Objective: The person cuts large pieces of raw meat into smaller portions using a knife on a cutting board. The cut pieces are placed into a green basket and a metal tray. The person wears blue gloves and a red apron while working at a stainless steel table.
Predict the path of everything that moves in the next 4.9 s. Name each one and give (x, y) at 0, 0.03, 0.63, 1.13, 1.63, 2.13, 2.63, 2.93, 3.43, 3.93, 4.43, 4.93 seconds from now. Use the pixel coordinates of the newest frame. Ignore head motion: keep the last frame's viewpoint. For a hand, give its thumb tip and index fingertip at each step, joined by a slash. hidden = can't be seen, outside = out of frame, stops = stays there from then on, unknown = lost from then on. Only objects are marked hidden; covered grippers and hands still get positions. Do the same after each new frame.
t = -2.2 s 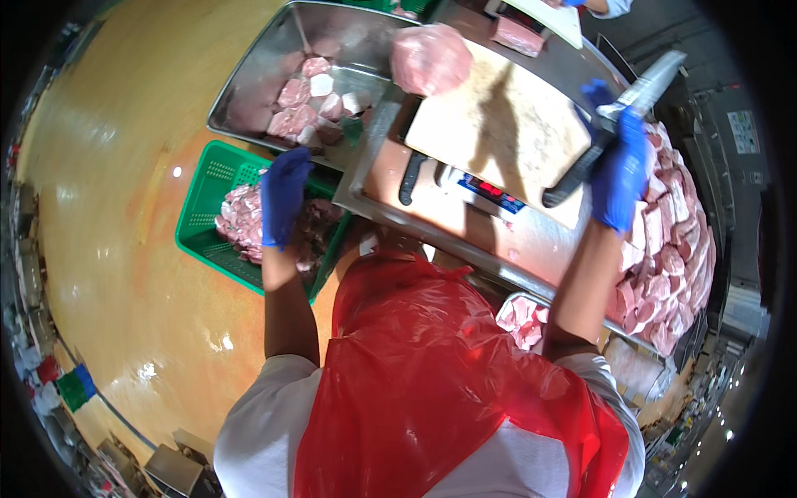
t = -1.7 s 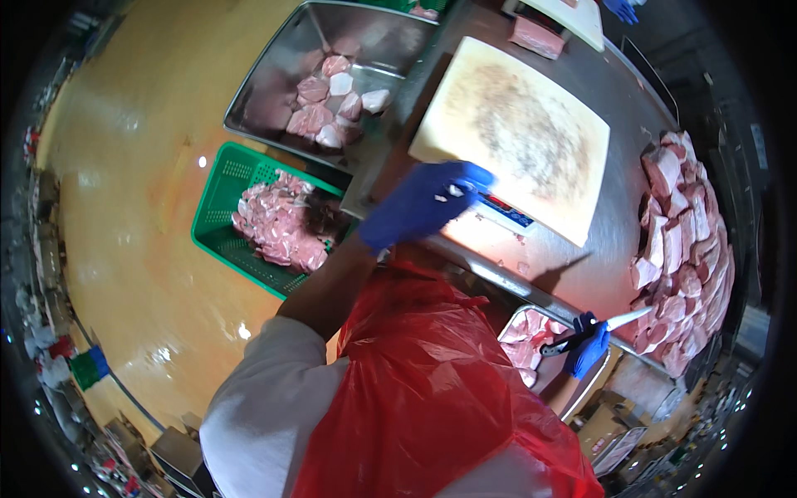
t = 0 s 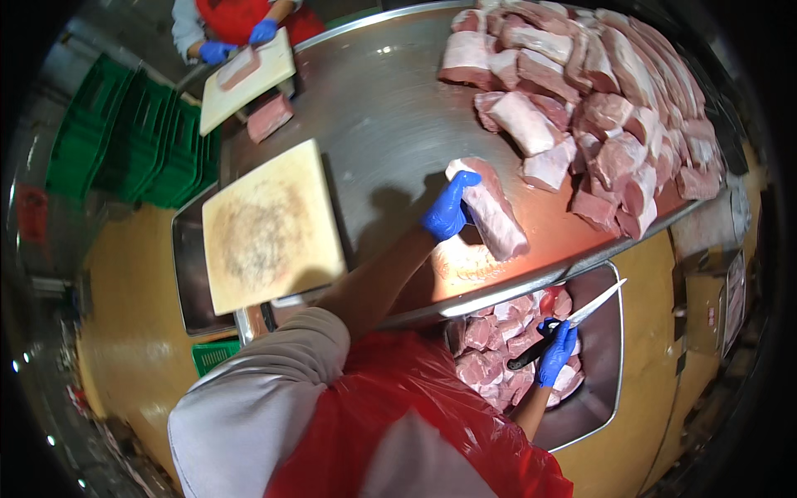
long knife with black handle: (572, 321) (571, 321) (441, 289) (302, 273) (381, 298) (396, 288) (270, 273) (328, 276) (270, 276) (381, 256) (299, 253) (264, 259)
broad fat-covered pork chunk: (491, 209) (484, 210) (279, 219) (280, 220) (288, 218) (262, 238) (260, 239) (269, 239) (271, 234) (274, 234) (269, 233) (247, 245)
left hand: (473, 173)/(483, 169) (465, 173)/(478, 169) (232, 210)/(243, 219) (224, 220)/(220, 201) (289, 219)/(277, 183) (283, 273)/(261, 247) (261, 288)/(253, 288) (269, 292)/(264, 294) (274, 281)/(261, 281) (248, 336)/(242, 334) (242, 228)/(238, 211) (269, 292)/(255, 280)
right hand: (568, 319)/(561, 316) (568, 317)/(562, 313) (434, 294)/(430, 293) (297, 281)/(301, 284) (372, 304)/(371, 305) (391, 293)/(389, 299) (281, 287)/(285, 280) (342, 285)/(338, 277) (284, 288)/(283, 278) (383, 268)/(391, 262) (292, 245)/(292, 247) (269, 269)/(277, 259)

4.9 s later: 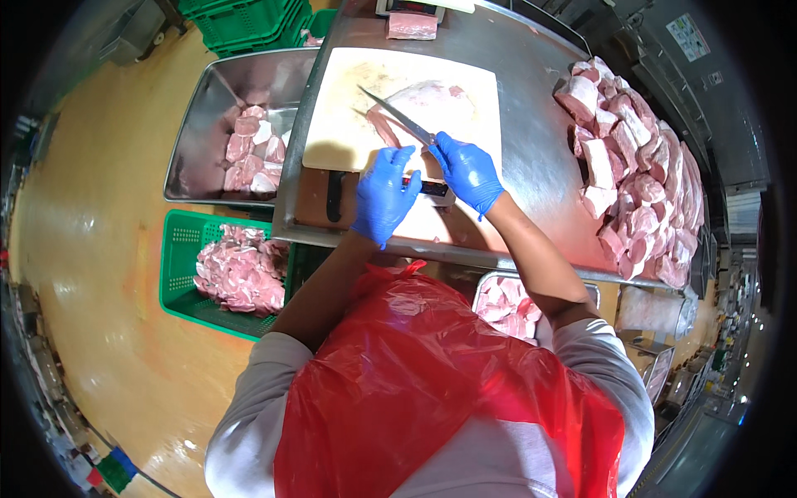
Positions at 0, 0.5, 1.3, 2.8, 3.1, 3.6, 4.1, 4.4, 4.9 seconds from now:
long knife with black handle: (426, 138) (504, 182) (417, 158) (431, 152) (397, 127) (492, 212) (442, 167) (437, 165) (483, 193)
left hand: (417, 172)/(412, 152) (407, 191)/(405, 178) (412, 173)/(410, 166) (388, 122)/(384, 119) (385, 150)/(380, 149) (243, 198)/(240, 185) (409, 96)/(425, 84) (444, 122)/(452, 119) (407, 157)/(399, 137)
right hand: (432, 150)/(437, 146) (518, 195)/(520, 190) (428, 174)/(426, 161) (430, 171)/(437, 162) (395, 156)/(410, 144) (489, 231)/(495, 222) (447, 184)/(447, 170) (441, 185)/(446, 170) (482, 208)/(490, 205)

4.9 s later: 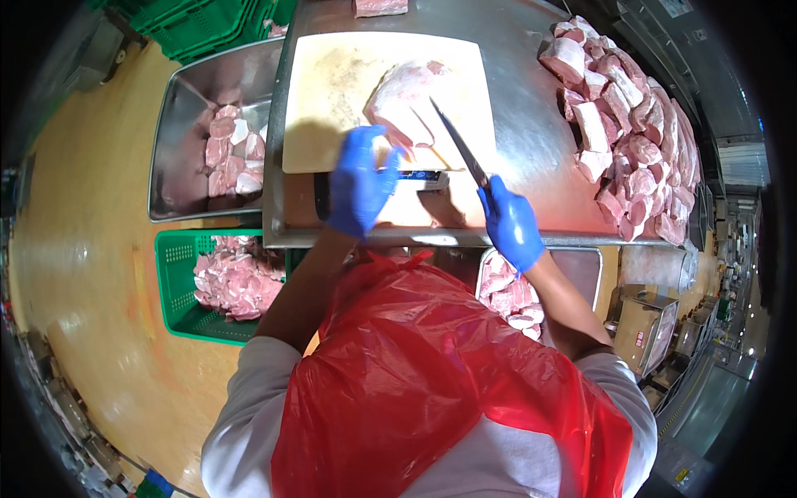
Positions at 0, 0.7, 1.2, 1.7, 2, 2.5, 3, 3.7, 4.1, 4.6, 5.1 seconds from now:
long knife with black handle: (479, 177) (508, 148) (429, 143) (498, 109) (437, 109) (435, 132) (467, 180) (375, 97) (443, 199) (389, 125) (495, 204)
thin pink meat slice: hidden hidden hidden hidden hidden hidden hidden (360, 95) (349, 121) (366, 146) (258, 264)
left hand: (394, 149)/(383, 129) (247, 187)/(238, 169) (430, 59)/(432, 56) (327, 161)/(322, 151) (398, 161)/(378, 129) (367, 119)/(365, 98) (327, 146)/(322, 134) (368, 120)/(354, 117) (347, 130)/(339, 122) (368, 163)/(354, 155) (246, 264)/(240, 248)
right hand: (480, 193)/(489, 189) (497, 151)/(493, 159) (441, 135)/(428, 138) (492, 97)/(483, 111) (435, 119)/(439, 118) (432, 147)/(440, 145) (475, 195)/(478, 187) (376, 120)/(385, 113) (455, 224)/(460, 208) (394, 150)/(402, 140) (497, 216)/(505, 210)

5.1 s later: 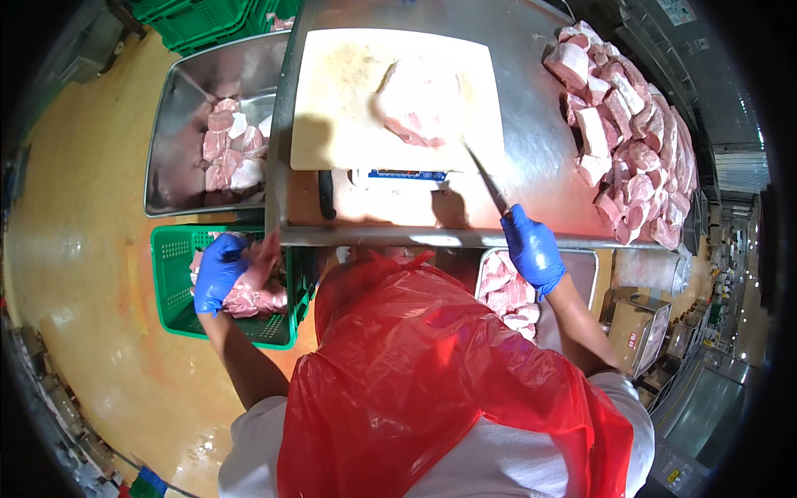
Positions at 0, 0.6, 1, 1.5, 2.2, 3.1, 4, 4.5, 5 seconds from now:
long knife with black handle: (502, 207) (539, 161) (523, 167) (507, 134) (443, 141) (474, 144) (516, 139) (469, 91) (439, 123)
broad fat-covered pork chunk: (420, 101) (420, 101) (420, 101) (423, 101) (416, 97) (413, 93) (415, 94) (416, 96) (403, 97)
left hand: (249, 261)/(243, 244) (289, 53)/(284, 37) (361, 87)/(357, 71) (412, 109)/(414, 64) (403, 173)/(406, 157) (406, 146)/(408, 137) (223, 182)/(214, 157) (382, 83)/(382, 73) (393, 142)/(399, 123)
right hand: (504, 218)/(511, 213) (530, 164)/(521, 170) (515, 168)/(505, 175) (500, 136)/(491, 146) (455, 158)/(455, 148) (482, 156)/(486, 152) (507, 143)/(503, 153) (470, 84)/(460, 91) (429, 126)/(426, 135)

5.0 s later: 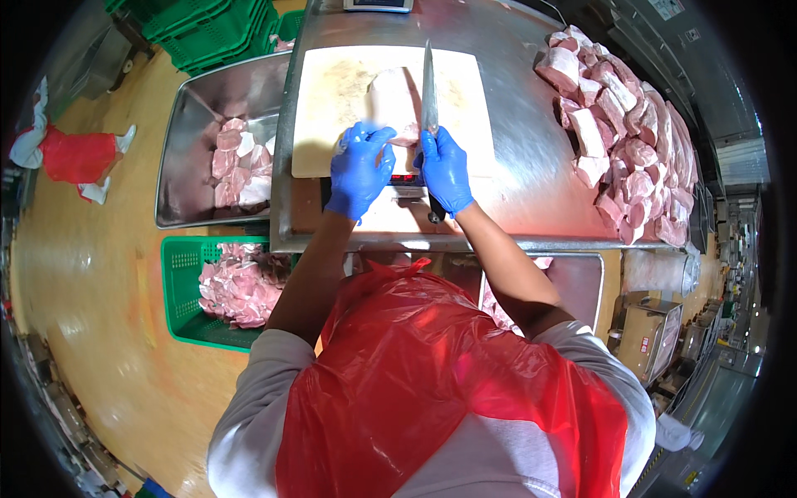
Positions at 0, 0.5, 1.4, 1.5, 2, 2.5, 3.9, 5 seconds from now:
long knife with black handle: (431, 129) (459, 195) (438, 174) (392, 132) (513, 200) (520, 161) (444, 159) (397, 150)
broad fat-covered pork chunk: (395, 106) (404, 108) stops
small pink meat trimming: hidden hidden hidden hidden hidden hidden (371, 117) (357, 138)
left hand: (387, 149)/(392, 130) (380, 147)/(373, 134) (361, 161)/(357, 157) (358, 156)/(353, 153) (226, 242)/(217, 233) (427, 113)/(391, 76) (379, 125)/(367, 117) (349, 150)/(342, 149)
right hand: (421, 133)/(419, 142) (458, 209)/(465, 207) (441, 201)/(448, 178) (403, 160)/(407, 148) (512, 215)/(516, 217) (510, 168)/(507, 172) (448, 182)/(455, 172) (412, 178)/(417, 166)

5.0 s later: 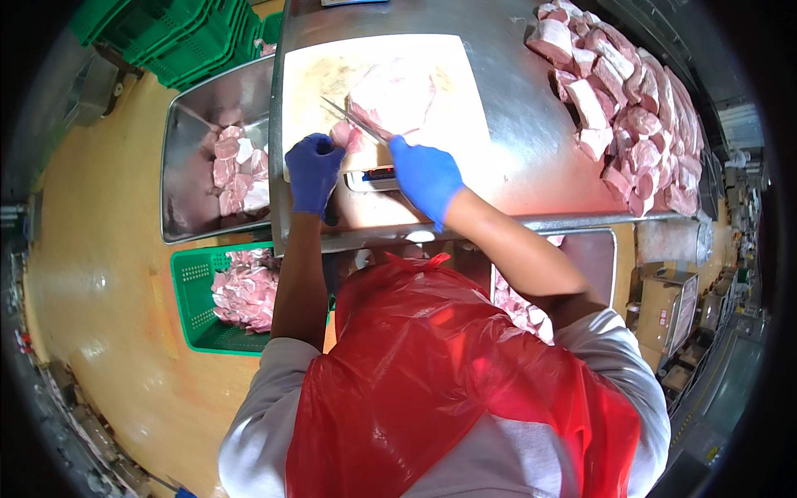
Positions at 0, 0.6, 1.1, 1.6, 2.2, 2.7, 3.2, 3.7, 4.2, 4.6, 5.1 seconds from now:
long knife with black handle: (387, 143) (527, 164) (485, 123) (436, 104) (567, 214) (586, 244) (585, 236) (559, 204) (539, 161) (523, 166) (394, 125)
broad fat-covered pork chunk: (391, 100) (391, 100) (391, 100) (237, 115) hidden hidden hidden hidden hidden hidden hidden
oblong fat-covered pork loin: (588, 105) (588, 105) (588, 105) (588, 105) (588, 105) (586, 105) (585, 119) (386, 99) (387, 102) (402, 98) (402, 95)
left hand: (339, 148)/(333, 149) (178, 244)/(161, 238) (327, 89)/(328, 77) (239, 137)/(243, 134) (541, 57)/(551, 42) (572, 113)/(601, 113) (585, 134)/(579, 93) (373, 62)/(339, 53) (366, 72)/(334, 62) (409, 115)/(425, 57) (361, 123)/(351, 111)
right hand: (406, 171)/(409, 157) (522, 173)/(524, 181) (481, 115)/(468, 120) (438, 114)/(421, 107) (564, 214)/(556, 209) (584, 242)/(577, 236) (586, 234)/(577, 230) (560, 201)/(546, 200) (536, 160)/(520, 163) (519, 166)/(506, 170) (401, 140)/(403, 129)

